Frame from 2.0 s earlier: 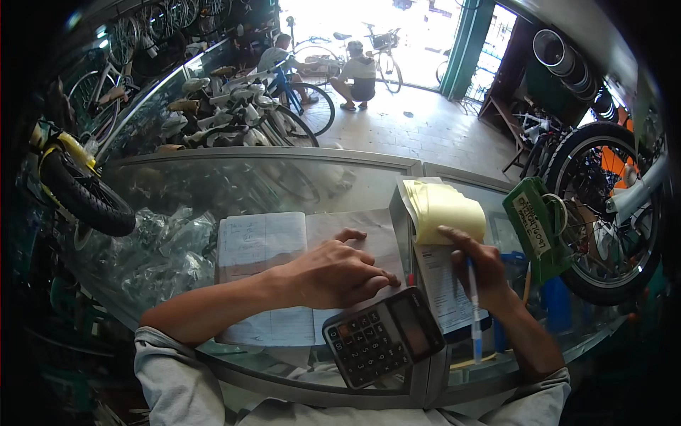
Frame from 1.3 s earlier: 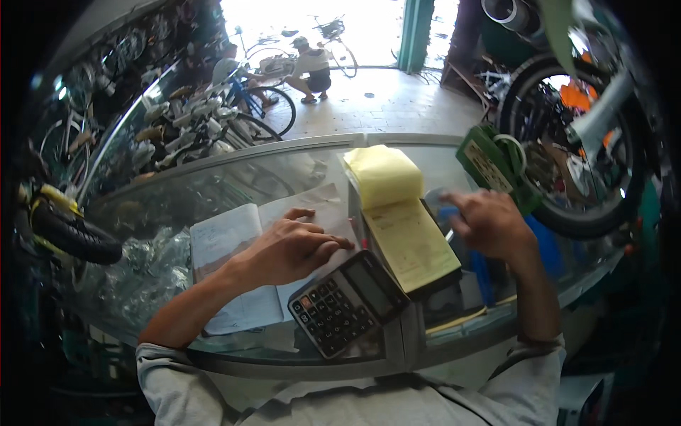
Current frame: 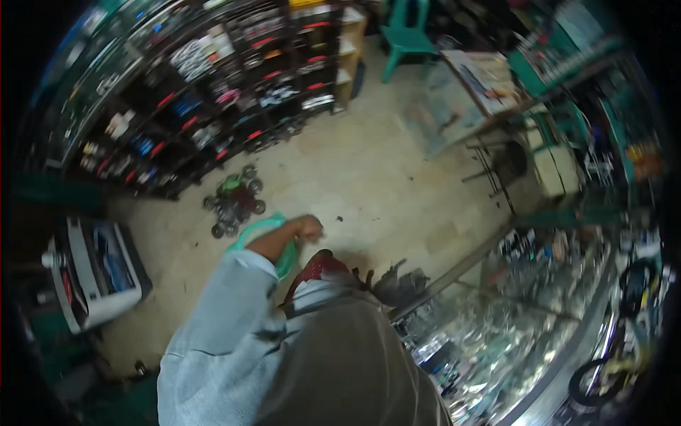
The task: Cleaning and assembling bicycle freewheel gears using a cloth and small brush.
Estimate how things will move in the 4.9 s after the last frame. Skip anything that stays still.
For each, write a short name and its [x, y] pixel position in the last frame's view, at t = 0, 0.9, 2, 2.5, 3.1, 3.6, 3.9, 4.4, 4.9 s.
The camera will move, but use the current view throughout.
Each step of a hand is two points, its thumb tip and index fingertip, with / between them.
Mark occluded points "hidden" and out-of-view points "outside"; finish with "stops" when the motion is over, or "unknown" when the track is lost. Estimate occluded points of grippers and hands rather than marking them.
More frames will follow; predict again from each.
left hand: [317, 237]/[312, 238] [315, 278]/[315, 282] [254, 200]/[255, 202] [205, 190]/[208, 195] [208, 236]/[210, 243] [207, 186]/[208, 189] [208, 177]/[207, 178] [219, 185]/[217, 185] [220, 193]/[222, 192]
right hand: [403, 325]/[401, 320] [429, 169]/[425, 171] [296, 125]/[298, 130] [256, 158]/[260, 160] [234, 203]/[239, 205] [245, 206]/[247, 201] [242, 199]/[244, 193] [230, 195]/[233, 191] [245, 190]/[246, 187]

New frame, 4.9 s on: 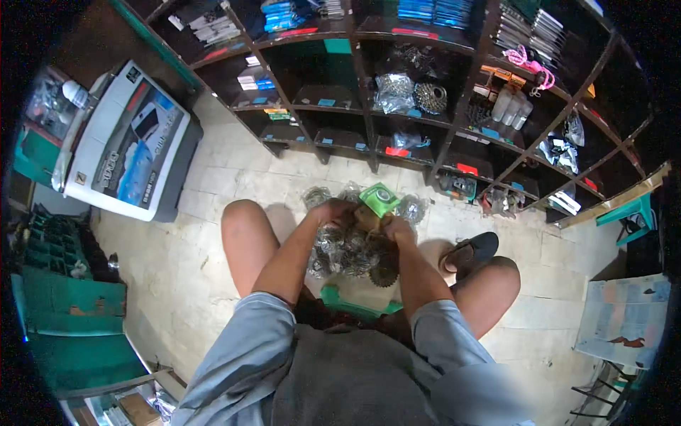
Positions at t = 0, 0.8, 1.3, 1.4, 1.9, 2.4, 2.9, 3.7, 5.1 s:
maroon and striped cloth: [381, 236] [425, 262] [384, 181] [362, 169] [409, 142] [388, 187] [359, 181] [380, 197] [421, 183]
dark metal bicycle freewheel: hidden hidden [356, 175] [352, 160] [365, 160] [359, 185] [347, 177] [351, 161] [346, 149]
left hand: [351, 208]/[354, 207] [366, 218]/[361, 218] [353, 172]/[347, 178] [360, 158]/[353, 157] [352, 144]/[364, 159] [362, 154]/[368, 174] [356, 157]/[358, 166] [346, 139]/[357, 163] [318, 134]/[341, 135]
right hand: [384, 227]/[387, 223] [435, 237]/[440, 241] [380, 160]/[376, 153] [360, 148]/[357, 135] [416, 101]/[422, 93] [372, 167]/[377, 151] [358, 182]/[359, 142] [368, 187]/[371, 160] [416, 175]/[409, 144]

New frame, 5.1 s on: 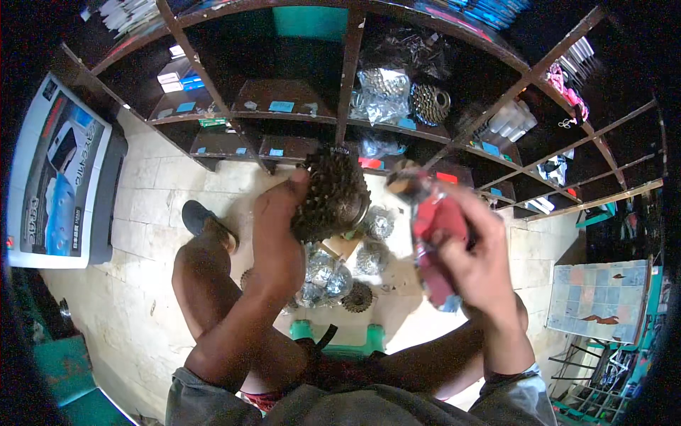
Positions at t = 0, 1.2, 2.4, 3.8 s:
maroon and striped cloth: [436, 236] [371, 314] [431, 360] [360, 219]
dark metal bicycle freewheel: [331, 195] [350, 205] [388, 255] [325, 241]
left hand: [286, 173]/[318, 167] [354, 194]/[332, 155] [387, 321]/[391, 189] [313, 200]/[346, 187]
right hand: [445, 241]/[432, 191] [380, 287]/[351, 250] [406, 336]/[371, 328] [371, 284]/[375, 211]

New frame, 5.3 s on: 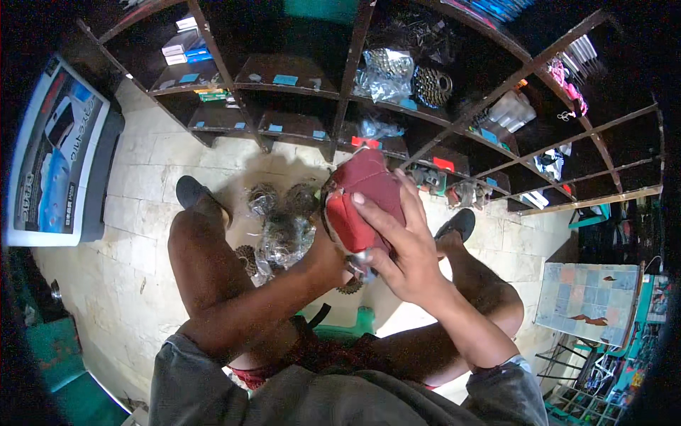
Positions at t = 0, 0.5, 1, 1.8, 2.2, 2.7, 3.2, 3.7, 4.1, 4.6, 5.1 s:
maroon and striped cloth: [362, 204] [441, 178] [404, 195] [410, 223] [408, 215] [384, 213] [384, 209] [387, 200] [374, 212] [430, 181] [361, 249]
dark metal bicycle freewheel: [328, 213] [391, 229] [376, 226] [350, 196] [354, 194] [339, 189] [354, 190] [356, 178] [358, 168] [369, 194] [354, 183]
left hand: [382, 247]/[380, 200] [370, 180]/[404, 189] [364, 179]/[395, 191] [327, 166]/[367, 168] [335, 172]/[361, 162] [317, 165]/[352, 159] [338, 165]/[374, 168] [344, 166]/[373, 170] [331, 150]/[366, 155] [337, 149]/[386, 159] [320, 145]/[348, 149]
right hand: [352, 257]/[349, 203] [446, 168]/[448, 156] [398, 195]/[406, 173] [421, 226]/[396, 196] [416, 210]/[407, 184] [404, 196]/[399, 175] [394, 189]/[400, 152] [388, 208]/[398, 165] [379, 208]/[387, 168] [437, 159]/[444, 137] [364, 244]/[362, 197]

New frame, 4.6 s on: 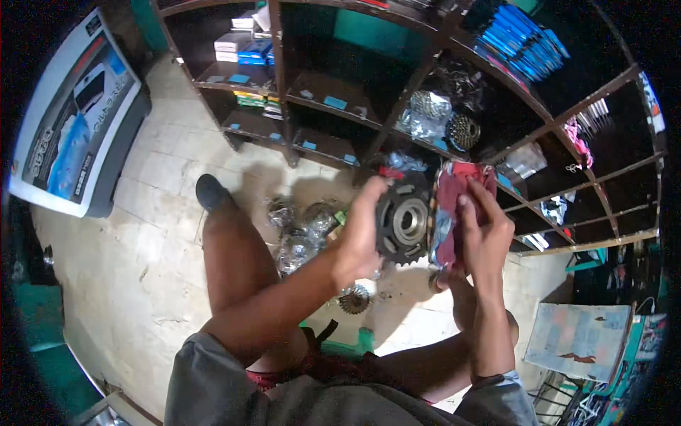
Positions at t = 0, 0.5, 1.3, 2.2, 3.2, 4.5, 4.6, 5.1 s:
maroon and striped cloth: [455, 215] [394, 267] [444, 232] [446, 263] [437, 278] [444, 290] [446, 284] [448, 280]
dark metal bicycle freewheel: [405, 220] [394, 209] [406, 227] [409, 228] [417, 242] [427, 239] [424, 243] [414, 242]
left hand: [383, 176]/[423, 192] [372, 170]/[391, 178] [389, 181]/[415, 183] [396, 186]/[419, 192] [418, 209]/[422, 210] [425, 235]/[425, 228] [429, 234]/[429, 227] [404, 200]/[425, 213]
right hand: [464, 197]/[471, 178] [398, 263]/[400, 222] [442, 226]/[454, 211] [449, 240]/[458, 225] [439, 238]/[453, 237] [436, 248]/[454, 248] [439, 244]/[458, 242] [447, 244]/[448, 237]

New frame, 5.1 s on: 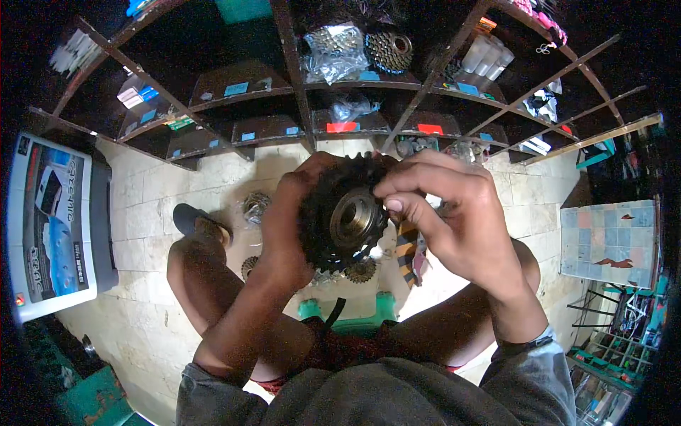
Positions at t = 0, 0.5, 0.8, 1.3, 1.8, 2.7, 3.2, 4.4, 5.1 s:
maroon and striped cloth: [409, 247] [400, 238] [392, 239] [390, 242] [389, 267] [397, 262] [392, 268] [395, 268] [381, 264]
dark metal bicycle freewheel: [348, 213] [347, 216] [348, 221] [351, 221] [353, 221] [357, 224] [361, 223] [363, 229] [348, 224]
left hand: [314, 168]/[356, 169] [325, 176]/[346, 169] [323, 186]/[354, 169] [327, 186]/[356, 171] [332, 182]/[354, 174] [341, 187]/[356, 176] [342, 191]/[366, 182] [351, 203]/[369, 191] [331, 202]/[350, 177]
right hand: [394, 200]/[391, 191] [387, 199]/[404, 175] [379, 202]/[404, 188] [377, 208]/[405, 203] [377, 208]/[415, 212] [393, 209]/[431, 217] [392, 217]/[429, 229] [380, 227]/[404, 185] [367, 227]/[394, 192]

